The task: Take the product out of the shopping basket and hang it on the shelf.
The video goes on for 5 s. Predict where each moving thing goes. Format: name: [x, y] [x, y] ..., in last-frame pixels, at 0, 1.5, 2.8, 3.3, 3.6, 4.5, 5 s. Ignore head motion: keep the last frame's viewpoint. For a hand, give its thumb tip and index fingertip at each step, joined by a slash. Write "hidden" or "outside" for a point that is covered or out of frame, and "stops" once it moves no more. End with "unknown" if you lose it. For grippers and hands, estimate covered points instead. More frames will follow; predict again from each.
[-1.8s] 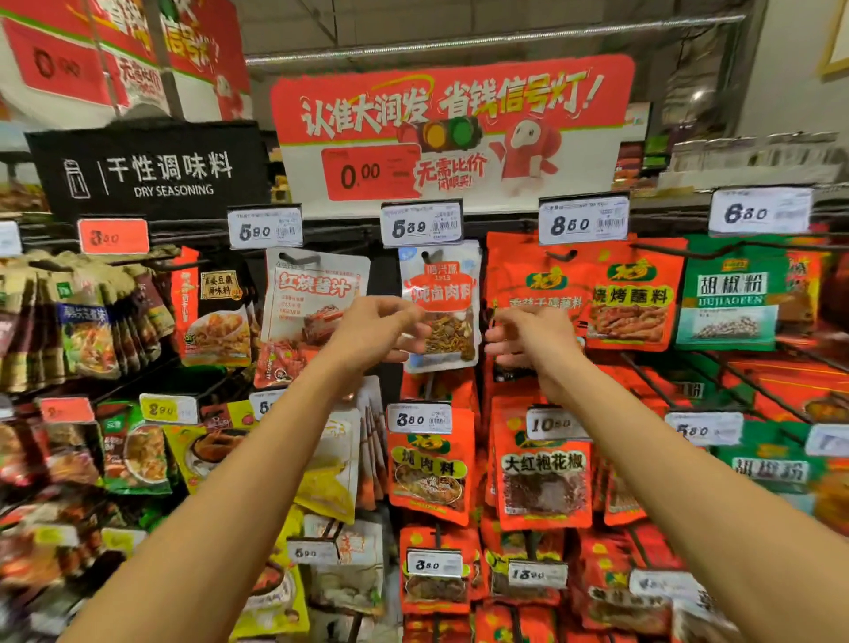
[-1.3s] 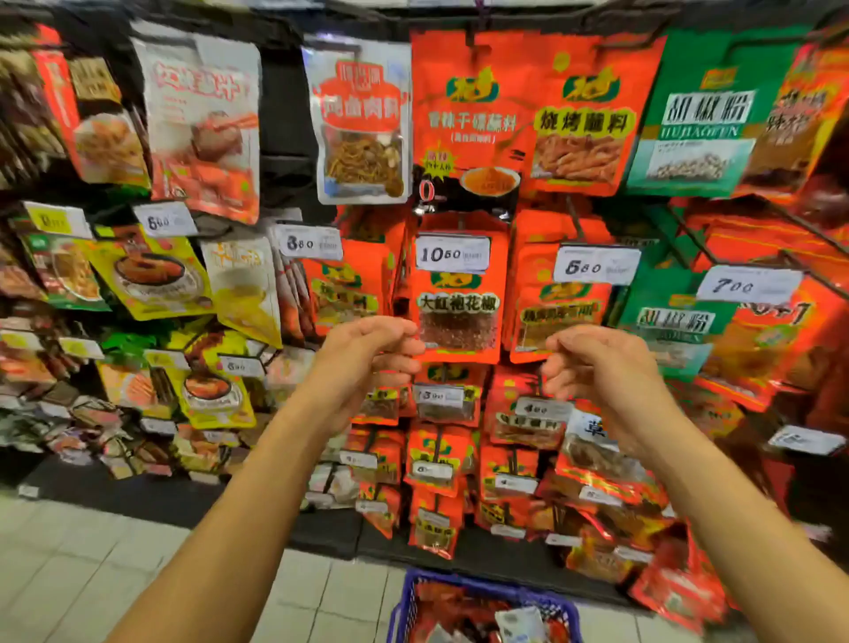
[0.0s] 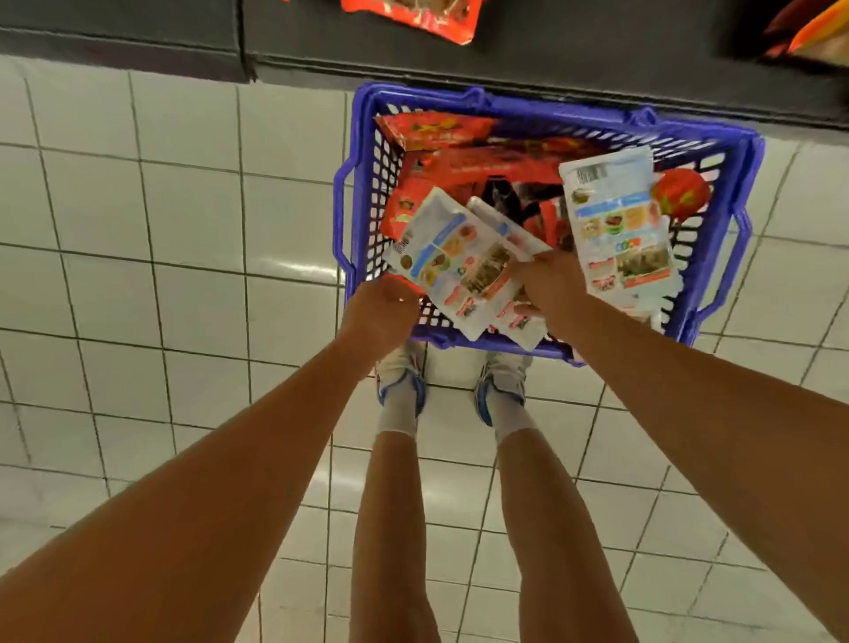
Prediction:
white stew spice packet: [454, 262] [416, 266] hidden hidden hidden hidden hidden
white stew spice packet: [515, 276] [482, 258] hidden hidden hidden hidden hidden
left hand: [409, 302]/[413, 301] [400, 294]/[400, 278] unknown
right hand: [508, 271]/[516, 261] [536, 326]/[513, 267] unknown

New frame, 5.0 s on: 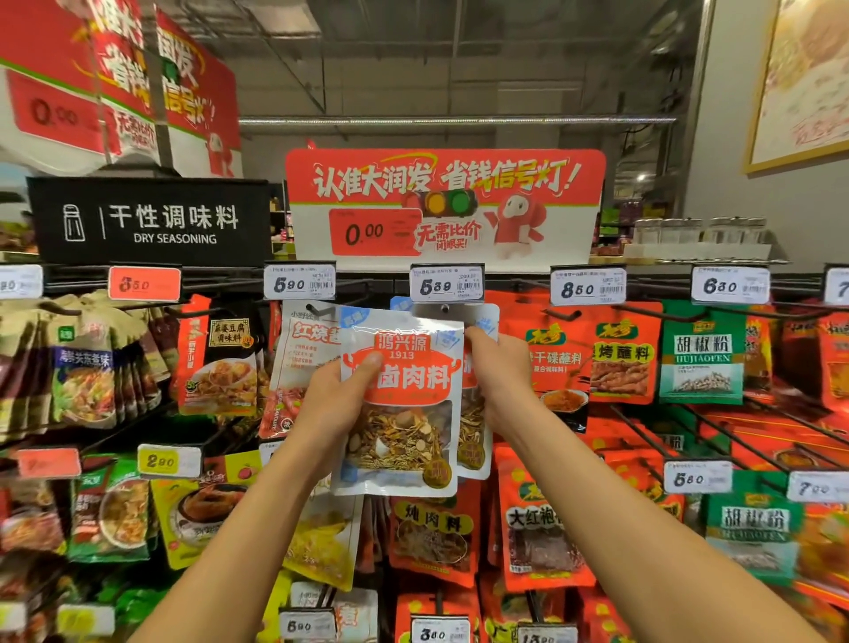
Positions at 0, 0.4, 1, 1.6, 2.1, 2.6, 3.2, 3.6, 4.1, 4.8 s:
white stew spice packet: [399, 402] [409, 403] [408, 404] [438, 398] [440, 393] [438, 395] [446, 364] [445, 369] [445, 369] hidden
white stew spice packet: [476, 391] [483, 391] [481, 394] [469, 314] hidden hidden hidden hidden hidden hidden
left hand: [378, 352]/[384, 360] [388, 354]/[393, 361] [388, 354]/[392, 359] [415, 340]/[416, 347] [420, 341]/[420, 348] [408, 391]/[403, 371] [428, 358]/[416, 372] [408, 376]/[416, 377] [563, 617]/[573, 618] outside
right hand: [464, 333]/[457, 348] [473, 313]/[469, 347] [472, 325]/[466, 351] [493, 310]/[477, 342] [488, 316]/[483, 356] [467, 396]/[466, 388] [475, 365]/[479, 382] [528, 378]/[521, 384] [680, 620]/[685, 636] outside

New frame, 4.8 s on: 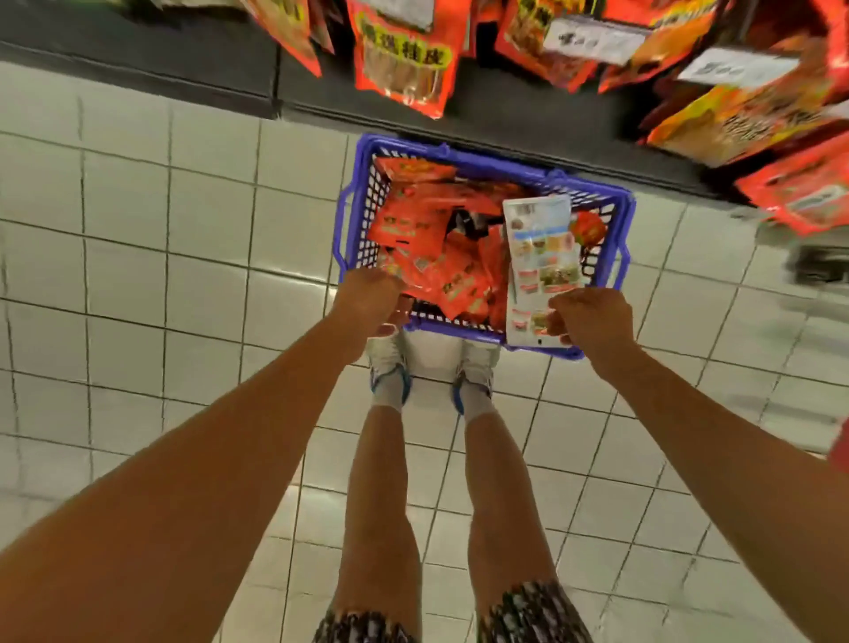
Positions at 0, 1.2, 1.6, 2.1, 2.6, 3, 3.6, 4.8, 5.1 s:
white stew spice packet: [543, 249] [463, 260] [442, 276] [440, 270] [421, 259] [427, 241] hidden hidden hidden
white stew spice packet: [533, 322] [542, 288] [533, 282] [526, 274] [505, 265] [558, 234] hidden hidden hidden
left hand: [408, 285]/[412, 291] [438, 281]/[437, 277] [425, 284]/[425, 280] [424, 276]/[426, 271] [405, 266]/[411, 263] [406, 246]/[408, 229] unknown
right hand: [557, 305]/[549, 314] [551, 285]/[554, 260] [542, 312]/[544, 256] [551, 308]/[533, 256] [535, 274]/[530, 254] [569, 221]/[559, 211] unknown

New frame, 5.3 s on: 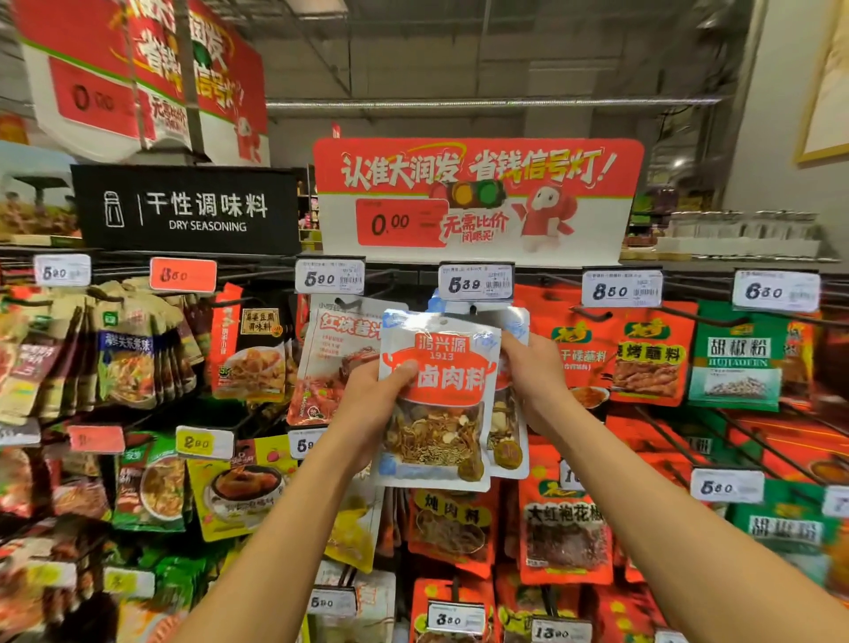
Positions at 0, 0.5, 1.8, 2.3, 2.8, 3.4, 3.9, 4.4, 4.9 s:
white stew spice packet: [435, 399] [473, 389] [469, 360] [477, 364] stops
white stew spice packet: [508, 392] [526, 397] hidden hidden hidden hidden hidden hidden hidden
left hand: [413, 361]/[419, 364] [445, 333]/[455, 352] [449, 370]/[434, 373] [460, 392]/[468, 396] outside outside outside outside outside
right hand: [492, 331]/[484, 347] [505, 313]/[498, 332] [492, 355]/[497, 370] [583, 392]/[578, 398] outside outside outside outside outside

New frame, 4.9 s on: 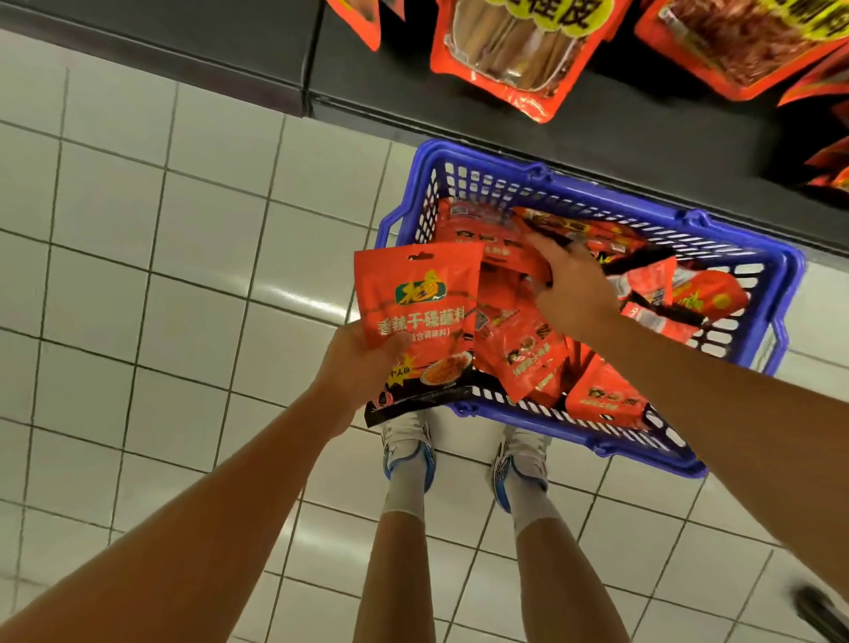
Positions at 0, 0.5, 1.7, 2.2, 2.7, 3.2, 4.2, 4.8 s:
red chili dipping powder packet: [421, 329] [404, 270] hidden hidden hidden hidden hidden hidden
red chili dipping powder packet: [488, 239] [684, 168] hidden hidden hidden hidden hidden hidden
left hand: [410, 334]/[416, 326] [389, 287]/[387, 260] unknown
right hand: [529, 281]/[525, 235] [732, 87]/[684, 152] unknown

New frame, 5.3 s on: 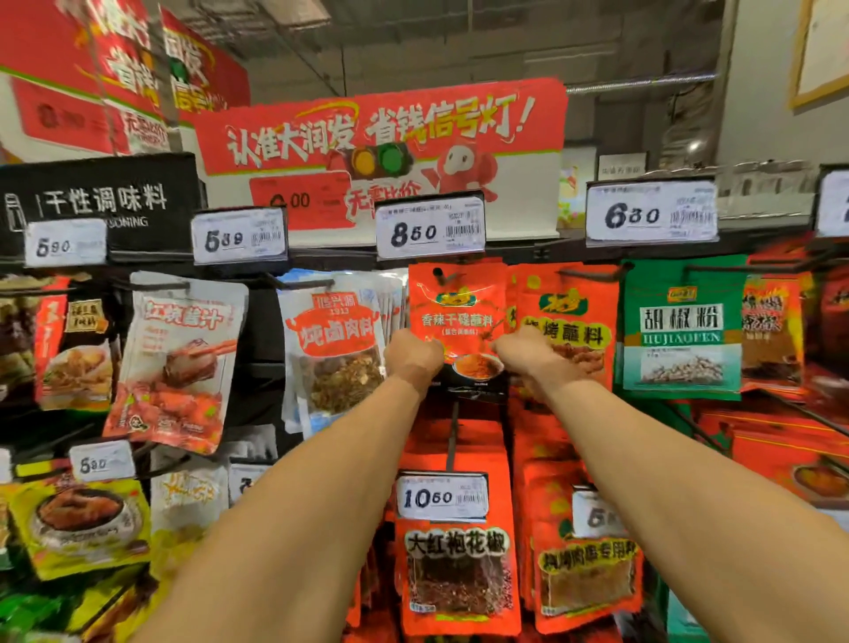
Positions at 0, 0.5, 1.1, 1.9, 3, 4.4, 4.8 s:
red chili dipping powder packet: [458, 329] [458, 355] [458, 355] hidden hidden hidden hidden
left hand: [437, 343]/[427, 343] [411, 339]/[426, 341] outside outside outside outside outside
right hand: [491, 348]/[495, 348] [539, 347]/[526, 349] outside outside outside outside outside

